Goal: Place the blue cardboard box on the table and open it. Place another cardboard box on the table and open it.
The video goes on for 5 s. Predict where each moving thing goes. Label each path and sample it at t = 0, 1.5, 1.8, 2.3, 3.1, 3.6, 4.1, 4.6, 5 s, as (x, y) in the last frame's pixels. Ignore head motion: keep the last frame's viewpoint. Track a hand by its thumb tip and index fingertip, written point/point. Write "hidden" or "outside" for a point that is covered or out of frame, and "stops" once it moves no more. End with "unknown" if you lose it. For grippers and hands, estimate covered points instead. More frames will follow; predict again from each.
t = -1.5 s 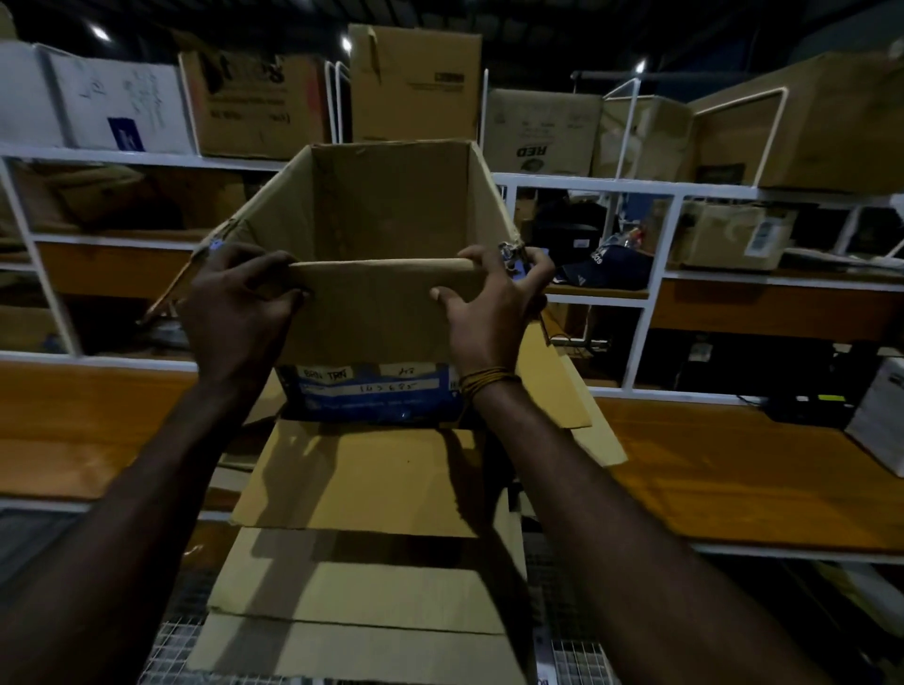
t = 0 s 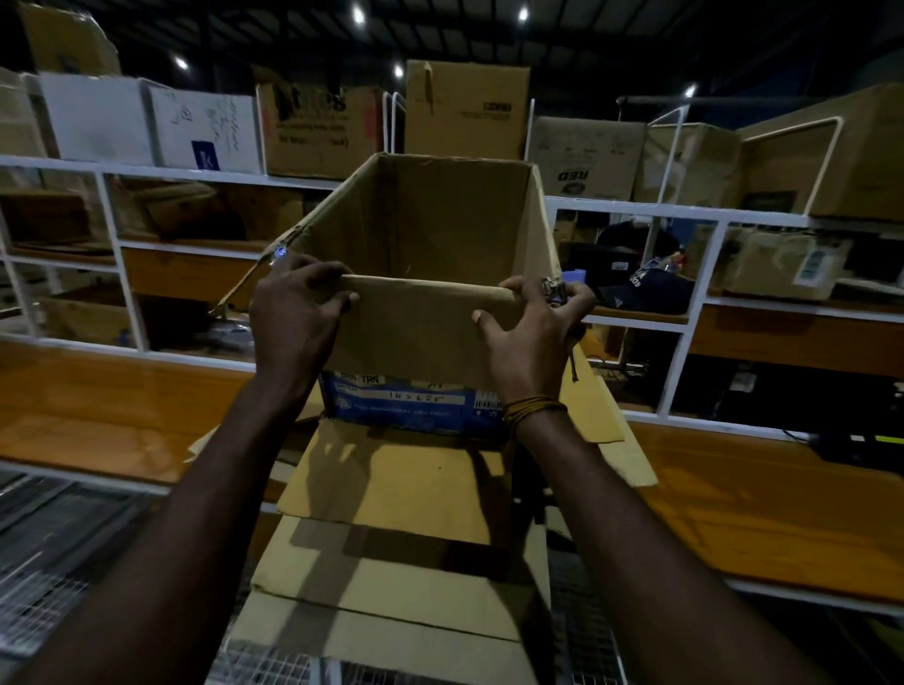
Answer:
blue printed cardboard box: (421, 294) (438, 387) (438, 405) (418, 399) (524, 371) stops
left hand: (350, 292)/(338, 265) (378, 374)/(379, 372) (381, 396)/(378, 391) (454, 425)/(442, 388) outside outside outside outside outside
right hand: (480, 311)/(504, 288) (490, 391)/(499, 389) (490, 413)/(503, 392) (522, 442)/(535, 392) outside outside outside outside outside

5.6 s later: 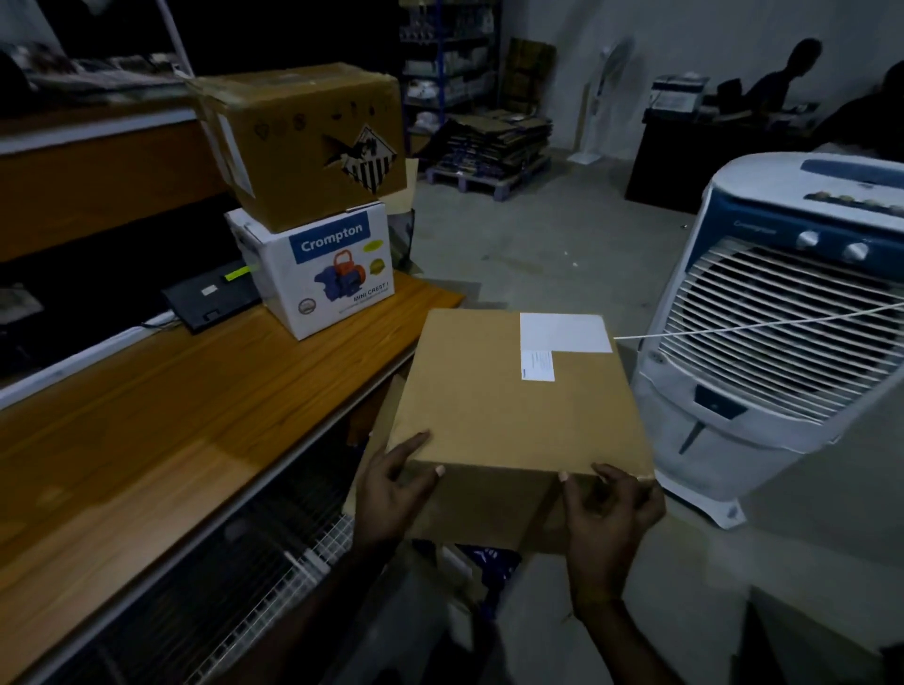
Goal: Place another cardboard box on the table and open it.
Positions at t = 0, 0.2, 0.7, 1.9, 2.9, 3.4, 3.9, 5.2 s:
plain brown cardboard box with white label: (516, 417) (518, 408) (482, 311) outside hidden hidden hidden outside
left hand: (439, 467)/(429, 435) (438, 481)/(425, 442) (298, 533)/(251, 466) (18, 673)/outside unknown
right hand: (557, 478)/(589, 467) (582, 481)/(613, 471) (590, 444)/(648, 437) (7, 583)/(38, 503) unknown

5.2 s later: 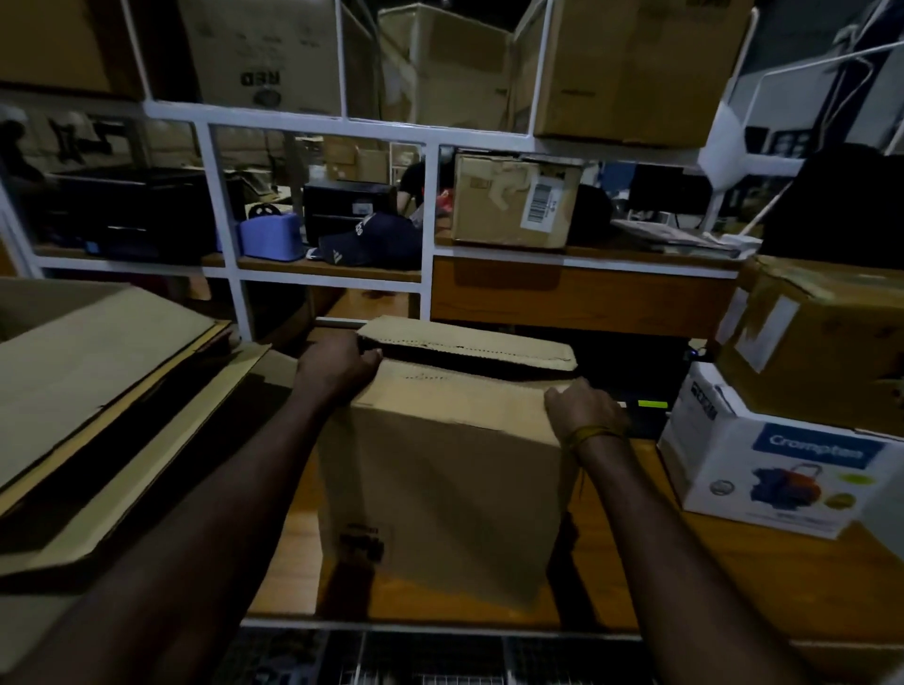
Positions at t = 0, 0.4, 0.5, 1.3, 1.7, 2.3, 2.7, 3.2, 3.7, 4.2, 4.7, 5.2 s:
plain brown cardboard box with white label: (452, 459) (450, 452) (450, 451) (458, 417) (458, 427) (445, 428) (453, 444) (447, 453) (444, 470) (448, 467) (458, 458) (459, 455)
left hand: (378, 348)/(364, 354) (394, 351)/(398, 343) (399, 352)/(408, 332) (419, 343)/(424, 302) (422, 351)/(425, 319) (417, 348)/(426, 332) (405, 388)/(422, 351) (400, 362)/(403, 294) (370, 390)/(384, 373) (385, 488)/(406, 410) (413, 436)/(416, 414) (474, 413)/(474, 421)
right hand: (557, 386)/(575, 392) (545, 382)/(542, 377) (538, 378)/(538, 363) (530, 353)/(545, 329) (527, 356)/(544, 335) (515, 362)/(521, 349) (499, 410)/(513, 363) (517, 375)/(525, 309) (505, 424)/(499, 404) (513, 492)/(515, 417) (540, 462)/(538, 421) (504, 410)/(530, 377)

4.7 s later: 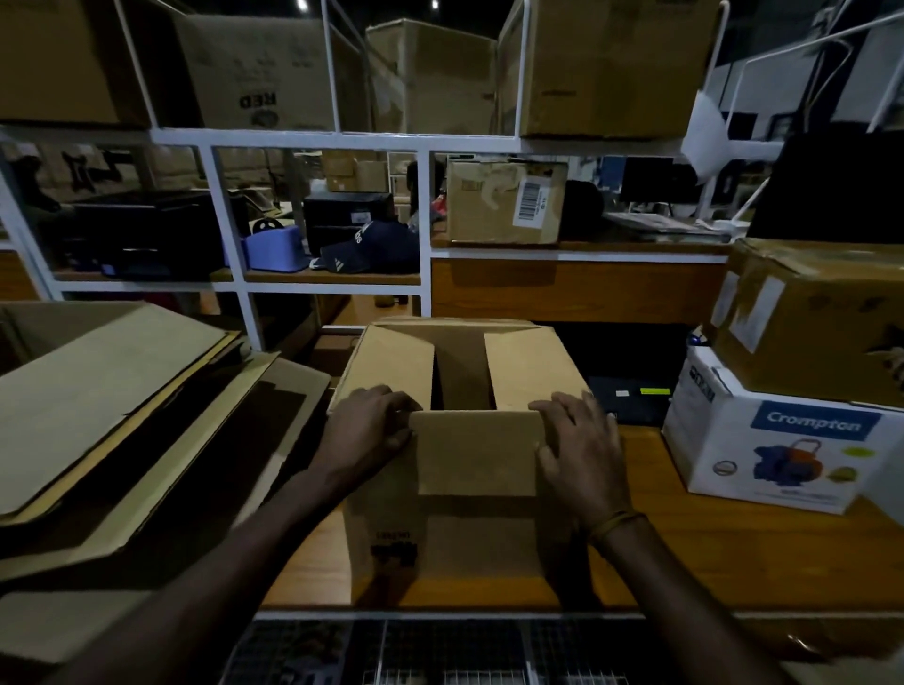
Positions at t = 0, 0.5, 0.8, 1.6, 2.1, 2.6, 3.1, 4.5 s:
plain brown cardboard box with white label: (459, 445) (460, 442) (456, 434) (459, 423) (466, 427) (464, 430) (474, 439) (476, 420)
left hand: (415, 426)/(417, 405) (472, 401)/(472, 409) (497, 387)/(511, 343) (556, 400)/(592, 362) (552, 398)/(588, 361) (512, 405)/(532, 356) (429, 412)/(408, 366) (324, 429)/(335, 411)
right hand: (537, 445)/(533, 407) (501, 398)/(525, 366) (527, 368)/(531, 322) (576, 385)/(597, 375) (599, 390)/(600, 389) (534, 385)/(537, 353) (455, 419)/(428, 357) (324, 391)/(323, 374)

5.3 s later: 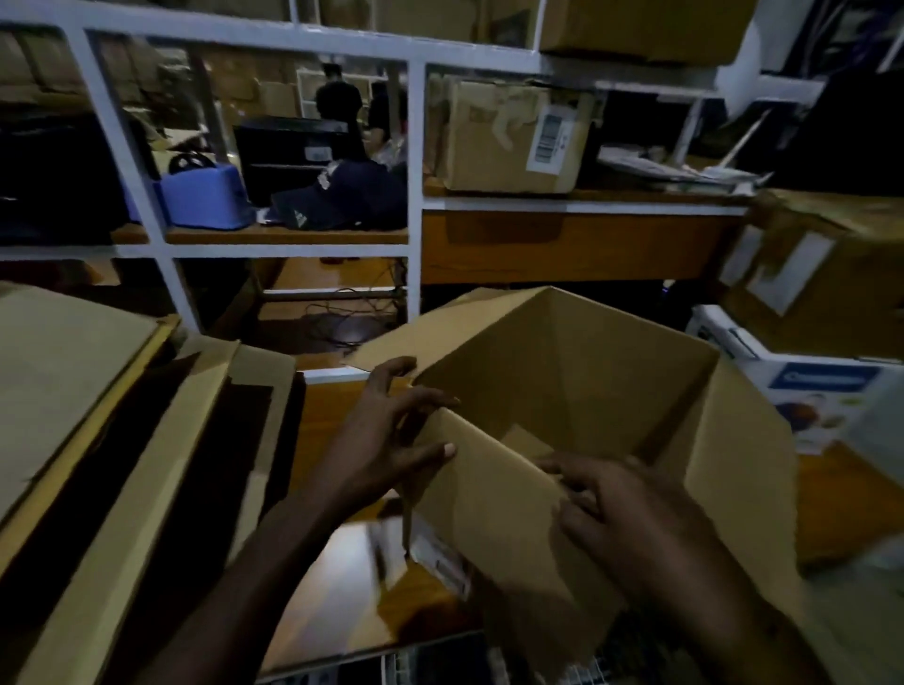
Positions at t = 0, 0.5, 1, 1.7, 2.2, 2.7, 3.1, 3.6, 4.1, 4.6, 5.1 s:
plain brown cardboard box with white label: (572, 452) (604, 523) outside hidden hidden hidden hidden hidden hidden hidden outside
left hand: (457, 447)/(456, 402) (532, 520)/(518, 459) (551, 684)/(529, 598) unknown
right hand: (560, 489)/(526, 443) (673, 595)/(702, 538) outside/(727, 684) unknown

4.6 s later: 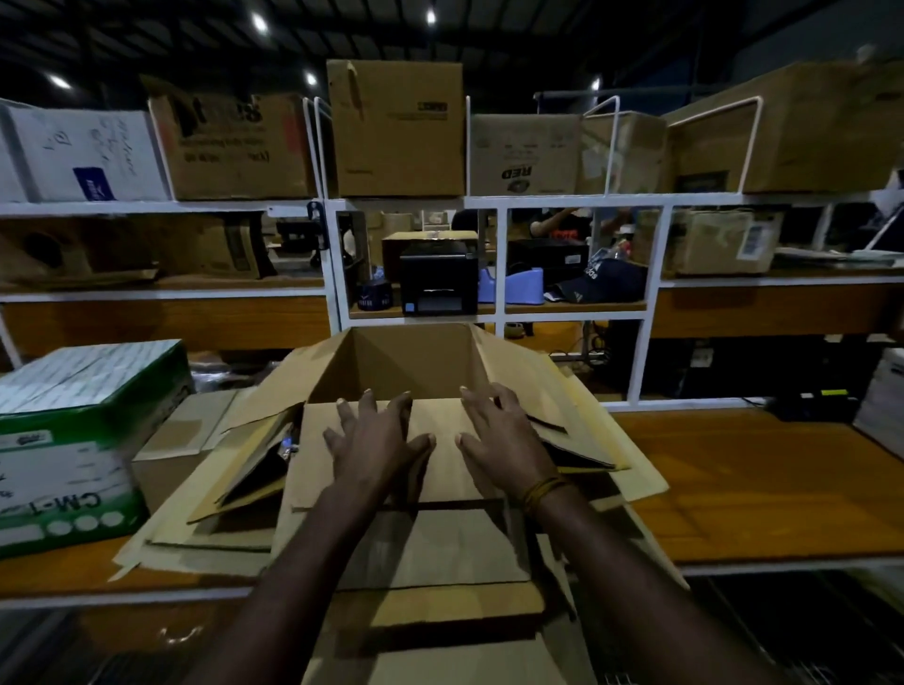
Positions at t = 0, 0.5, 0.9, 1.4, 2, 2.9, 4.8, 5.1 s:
plain brown cardboard box with white label: (403, 403) (434, 405) (434, 405) hidden hidden hidden hidden hidden
left hand: (437, 432)/(410, 386) (664, 463)/(641, 418) (890, 519)/(854, 460) outside outside outside unknown
right hand: (465, 431)/(471, 386) (690, 474)/(693, 432) outside outside outside unknown

